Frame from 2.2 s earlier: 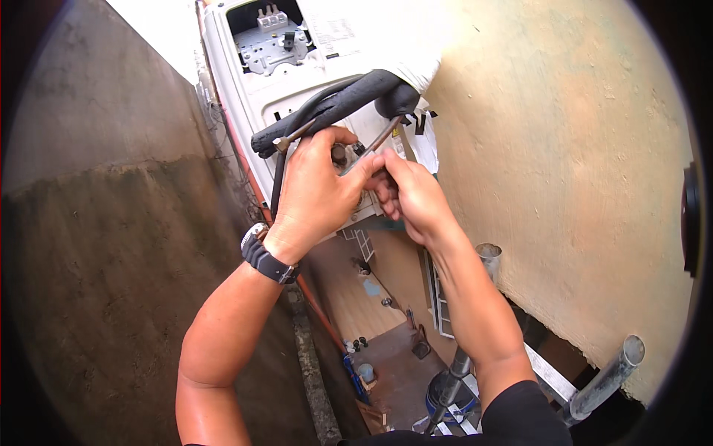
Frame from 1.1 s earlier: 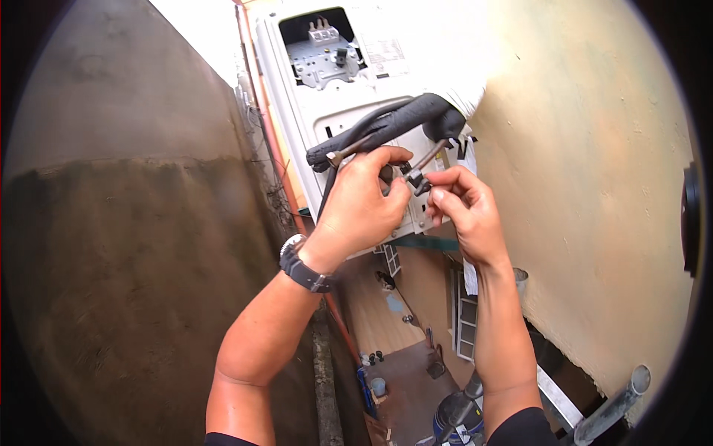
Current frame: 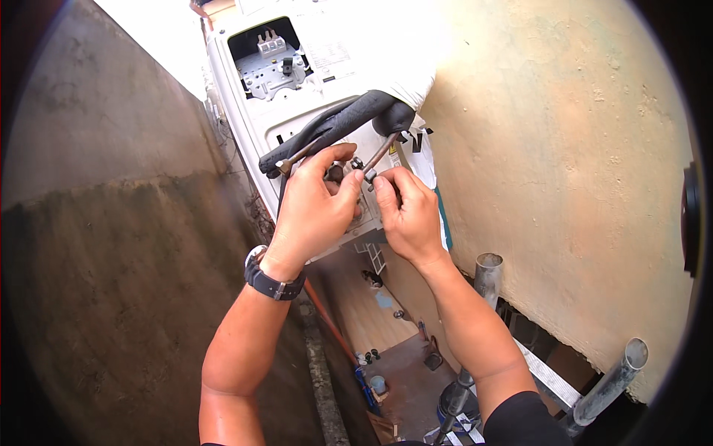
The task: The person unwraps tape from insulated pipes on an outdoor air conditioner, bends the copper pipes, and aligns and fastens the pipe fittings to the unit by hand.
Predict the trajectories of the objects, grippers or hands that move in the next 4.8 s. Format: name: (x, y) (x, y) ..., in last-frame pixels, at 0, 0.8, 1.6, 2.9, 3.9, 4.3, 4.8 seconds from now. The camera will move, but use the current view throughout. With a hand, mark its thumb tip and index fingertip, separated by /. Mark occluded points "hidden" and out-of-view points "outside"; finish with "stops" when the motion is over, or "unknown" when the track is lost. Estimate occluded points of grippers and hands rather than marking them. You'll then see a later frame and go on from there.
left hand: (357, 173)/(353, 155) (343, 183)/(345, 140) (356, 166)/(349, 152) (363, 197)/(364, 139) (363, 180)/(352, 168) (356, 191)/(357, 163) (359, 197)/(353, 172)
right hand: (377, 179)/(380, 190) (373, 179)/(380, 165) (384, 147)/(373, 169) (365, 150)/(365, 147) (379, 138)/(360, 165) (375, 186)/(386, 184) (382, 185)/(386, 201)

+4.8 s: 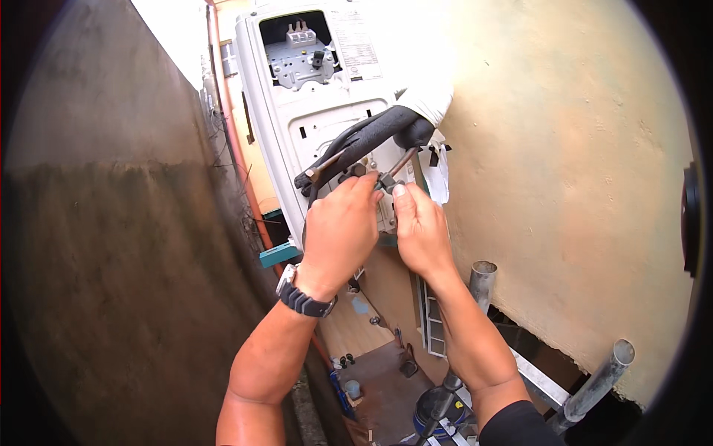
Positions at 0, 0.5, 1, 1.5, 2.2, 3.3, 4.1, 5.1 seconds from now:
small metal tube cutter: (387, 183) (378, 181) (379, 165) (389, 179) (385, 178) (381, 177) (383, 167) (381, 170)
left hand: (377, 196)/(373, 171) (386, 198)/(362, 164) (382, 175)/(361, 161) (388, 189)/(376, 168) (385, 192)/(372, 159) (386, 197)/(364, 157) (389, 192)/(363, 164) (380, 184)/(367, 160)
right hand: (398, 186)/(399, 202) (374, 151)/(390, 139) (409, 155)/(372, 155) (403, 173)/(388, 197) (374, 157)/(389, 150) (387, 153)/(388, 169) (388, 150)/(383, 141) (394, 181)/(389, 170)

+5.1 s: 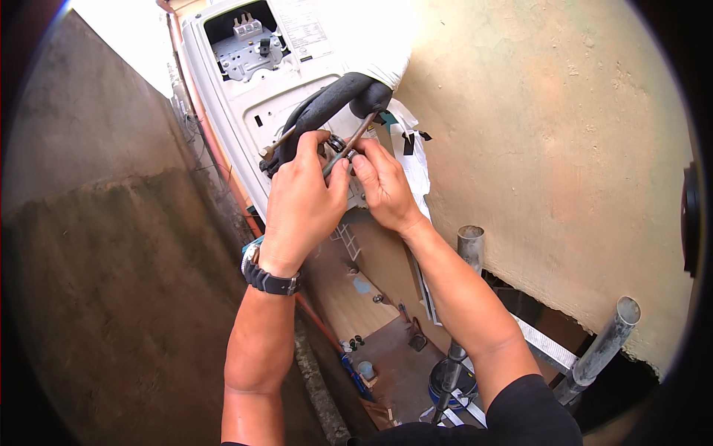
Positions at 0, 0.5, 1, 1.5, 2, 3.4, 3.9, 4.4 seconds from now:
small metal tube cutter: (343, 148) (345, 152) (349, 153) (342, 142) (354, 153) (313, 158) (409, 176) (492, 317)
thick copper pipe with black insulation: (371, 103) (371, 103) (371, 103) (371, 103) (371, 103) (354, 95) (345, 92) (345, 92)
short copper pipe end piece: (332, 166) (335, 167) (335, 164) (336, 160) (336, 157) (309, 172) (332, 183) (380, 334)
left hand: (342, 162)/(327, 140) (358, 162)/(329, 145) (340, 159)/(331, 144) (353, 153)/(327, 144) (337, 161)/(328, 142) (308, 181)/(301, 154) (330, 194)/(322, 157) (379, 337)/(388, 328)
right hand: (357, 157)/(352, 147) (349, 157)/(356, 156) (354, 150)/(358, 136) (355, 126)/(343, 112) (357, 165)/(352, 139) (303, 131)/(335, 109) (410, 163)/(403, 146) (485, 324)/(487, 309)

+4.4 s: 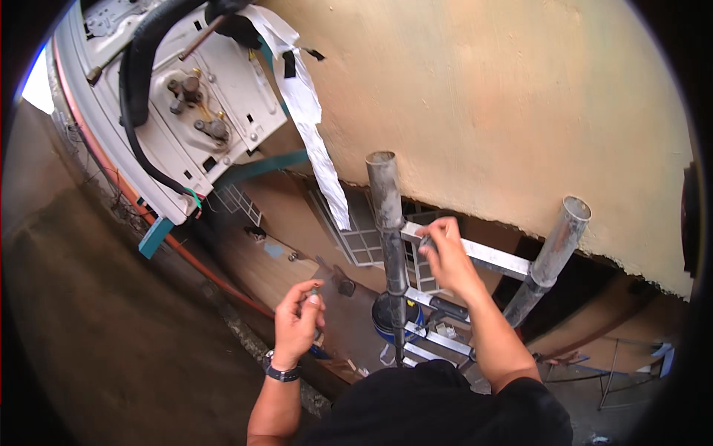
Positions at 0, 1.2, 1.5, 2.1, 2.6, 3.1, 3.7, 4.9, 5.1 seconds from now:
small metal tube cutter: (428, 242) (413, 227) stops
thick copper pipe with black insulation: (219, 16) hidden hidden hidden hidden hidden hidden outside (232, 1)
short copper pipe end piece: (315, 292) (339, 274) (340, 266) (358, 286) hidden hidden hidden hidden hidden
brass flare nut: hidden (353, 281) (341, 266) (342, 284) (334, 323) (356, 333) hidden (184, 52) (189, 50)
left hand: (316, 296)/(321, 283) (321, 267)/(321, 253) (333, 275)/(330, 259) (340, 288)/(340, 274) (326, 321)/(330, 313) (357, 332)/(360, 327) (370, 338)/(373, 337) (192, 58)/(182, 40) (199, 57)/(187, 39)
right hand: (422, 251)/(419, 235) (352, 289)/(356, 274) (344, 269)/(341, 261) (355, 289)/(357, 294) (457, 368)/(454, 374) (492, 377)/(504, 374) (453, 380)/(458, 382) (223, 10)/(240, 11) (219, 15)/(245, 13)

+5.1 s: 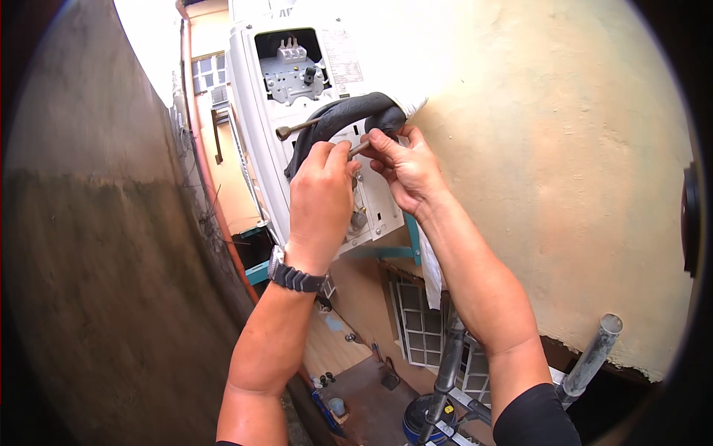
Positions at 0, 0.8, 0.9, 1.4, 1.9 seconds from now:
thick copper pipe with black insulation: (385, 125) (388, 126) (387, 127) (367, 136) hidden
thin insulated pipe with flare nut: (340, 113) (340, 113) (340, 113) (352, 108) (358, 96)
brass flare nut: (350, 153) (381, 134) (379, 138) hidden hidden
left hand: (356, 162)/(350, 144) (382, 145)/(372, 137) (378, 151)/(367, 139) (344, 108)/(338, 88) (362, 104)/(335, 97)
right hand: (372, 130)/(387, 129) (396, 106)/(410, 91) (399, 109)/(409, 95) (369, 122)/(359, 100) (354, 158)/(352, 143)

